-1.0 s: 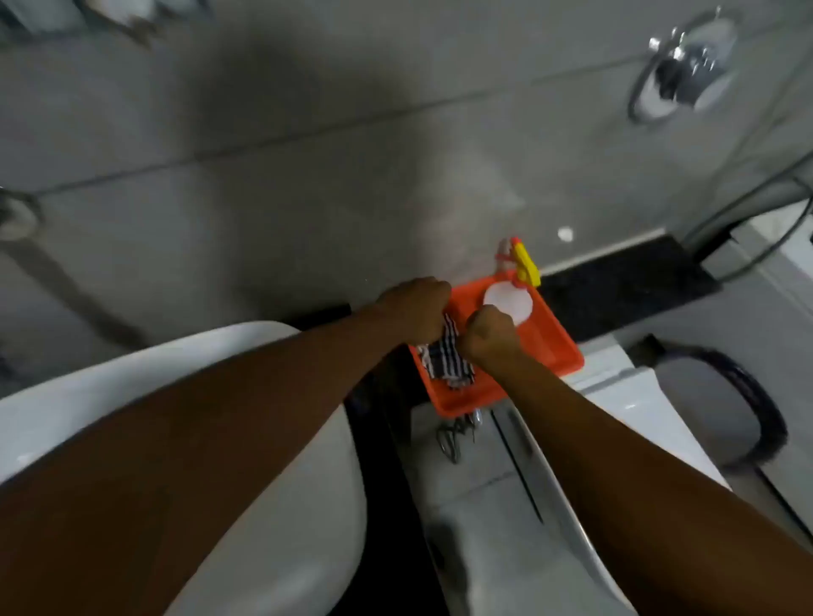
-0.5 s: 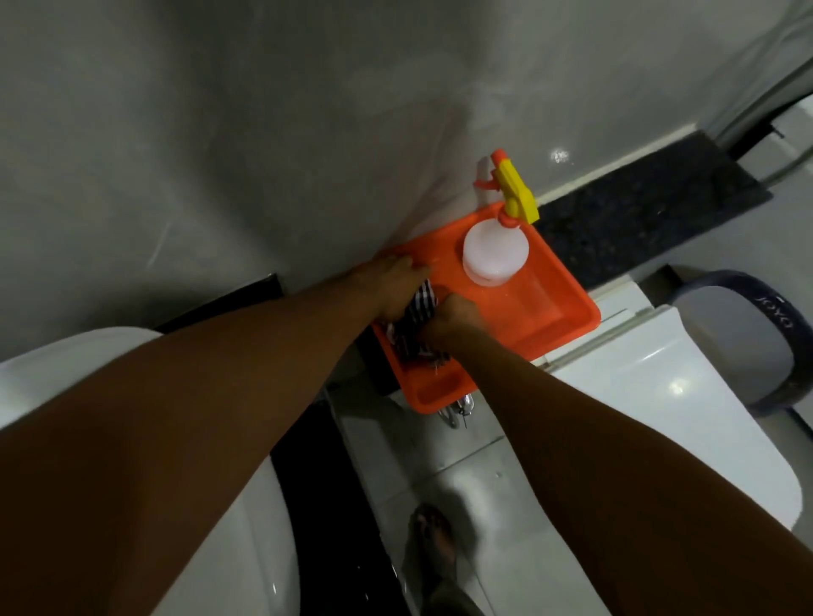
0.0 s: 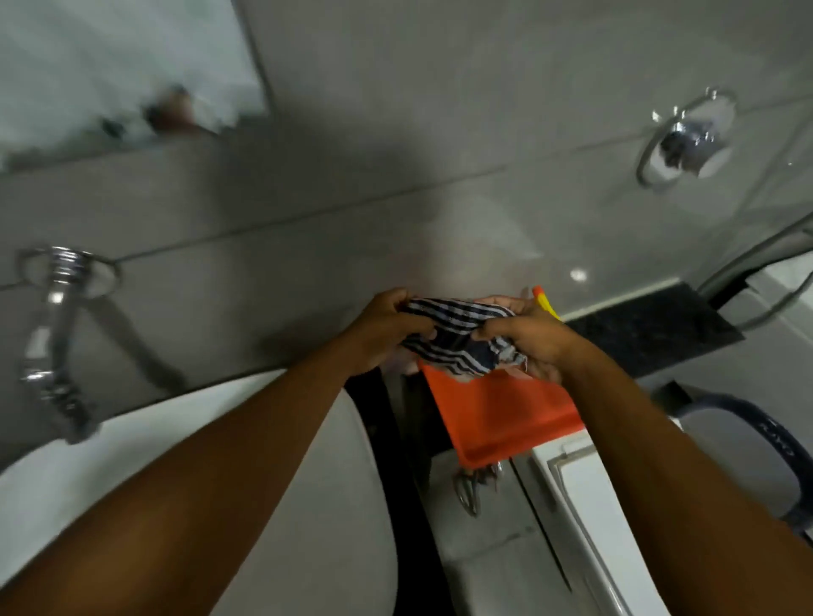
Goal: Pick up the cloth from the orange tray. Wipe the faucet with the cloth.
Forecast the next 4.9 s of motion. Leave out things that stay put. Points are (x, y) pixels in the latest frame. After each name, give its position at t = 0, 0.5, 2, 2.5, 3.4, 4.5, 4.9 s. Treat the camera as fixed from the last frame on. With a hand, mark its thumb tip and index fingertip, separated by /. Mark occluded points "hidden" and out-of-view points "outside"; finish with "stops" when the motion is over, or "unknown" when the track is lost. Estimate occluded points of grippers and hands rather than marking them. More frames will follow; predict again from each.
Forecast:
black and white checked cloth: (457, 337) (42, 290) (84, 326) (96, 432) (92, 364) (99, 460) (155, 467)
left hand: (433, 335)/(429, 315) outside (95, 342)/(65, 345) (107, 441)/(113, 415) (115, 380)/(114, 381) (167, 471)/(163, 449) (127, 476)/(170, 435)
right hand: (473, 342)/(459, 314) (89, 280)/(114, 247) (184, 272)/(144, 196) (177, 278)/(147, 196) (187, 277)/(141, 198) outside/(96, 421) (151, 446)/(160, 422)

